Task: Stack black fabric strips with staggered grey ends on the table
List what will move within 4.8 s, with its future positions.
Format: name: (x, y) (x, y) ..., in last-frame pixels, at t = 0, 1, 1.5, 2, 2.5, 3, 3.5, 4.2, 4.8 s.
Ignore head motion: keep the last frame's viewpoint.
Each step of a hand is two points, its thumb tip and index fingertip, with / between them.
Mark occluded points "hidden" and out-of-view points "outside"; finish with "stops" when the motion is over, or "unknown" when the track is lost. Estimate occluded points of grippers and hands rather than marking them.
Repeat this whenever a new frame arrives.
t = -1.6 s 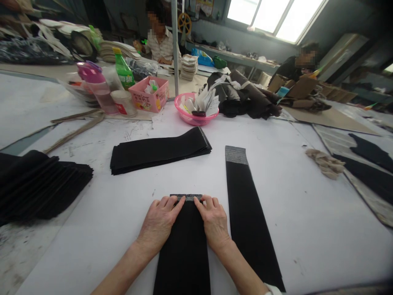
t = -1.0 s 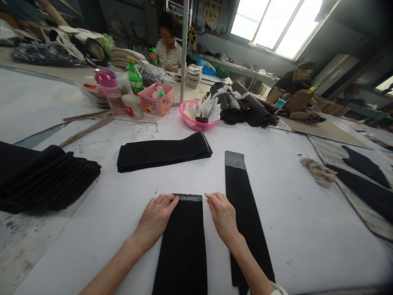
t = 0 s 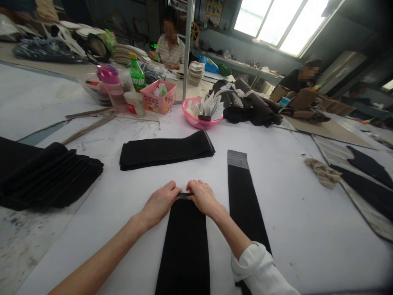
left hand: (178, 196)/(182, 195) (177, 200)/(179, 201) (177, 201)/(182, 199) (175, 204)/(183, 197) (177, 203)/(187, 196) (180, 204)/(191, 197) (184, 204)/(194, 198) (187, 204)/(199, 197) (187, 204)/(201, 197)
right hand: (189, 195)/(188, 191) (189, 199)/(187, 199) (188, 200)/(182, 197) (189, 198)/(186, 198) (195, 199)/(192, 199) (198, 199)/(195, 199) (201, 200)/(198, 199) (205, 200)/(202, 199) (208, 201)/(203, 199)

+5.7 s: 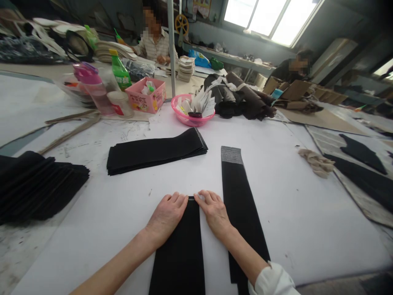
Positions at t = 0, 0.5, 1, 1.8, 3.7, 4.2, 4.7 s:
black fabric strip: (181, 252) (180, 249) (179, 255) (176, 277) (196, 276) (175, 194) (152, 148)
left hand: (179, 206)/(188, 198) (163, 207)/(173, 198) (160, 209)/(169, 201) (184, 213)/(185, 217) unknown
right hand: (201, 204)/(193, 196) (202, 204)/(194, 196) (192, 199)/(193, 197) (189, 213)/(192, 216) (221, 218)/(208, 220) (224, 153)/(229, 163) (204, 132)/(205, 137)

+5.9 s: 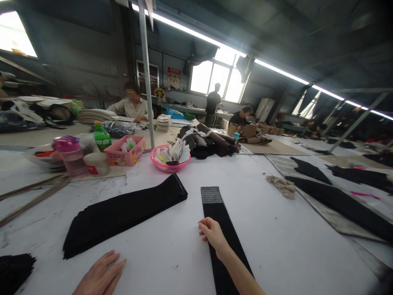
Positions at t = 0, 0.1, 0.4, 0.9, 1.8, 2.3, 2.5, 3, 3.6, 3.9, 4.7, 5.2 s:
stack of black fabric strips: (126, 216) (126, 216) (126, 216) (132, 210) stops
left hand: (118, 278)/(125, 262) (121, 275)/(128, 259) (150, 231)/(153, 220) (181, 197)/(175, 189) (177, 196)/(174, 193) (179, 196)/(175, 191) (178, 195)/(174, 191) (176, 195)/(173, 193) (178, 197)/(173, 195) (180, 198)/(172, 195) (178, 195)/(172, 195) (177, 195)/(171, 196)
right hand: (201, 224)/(200, 225) (201, 225)/(200, 226) (192, 206)/(190, 202) (186, 199)/(183, 191) (188, 200)/(187, 193) (189, 200)/(190, 193) (188, 200)/(187, 194) (187, 200)/(184, 193) (186, 202)/(183, 193) (186, 203)/(183, 193) (186, 203)/(182, 193) (188, 201)/(190, 195)

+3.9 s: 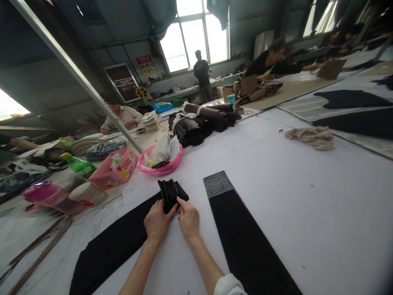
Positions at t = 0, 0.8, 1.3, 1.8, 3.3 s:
stack of black fabric strips: (123, 234) (123, 235) (123, 235) (123, 236) (123, 226)
left hand: (175, 204)/(167, 204) (172, 202)/(167, 203) (170, 203)/(166, 205) (170, 202)/(166, 205) (162, 219)/(155, 204)
right hand: (184, 207)/(177, 197) (184, 208)/(176, 197) (188, 204)/(190, 194) (189, 202)/(186, 197) (155, 201)/(164, 201)

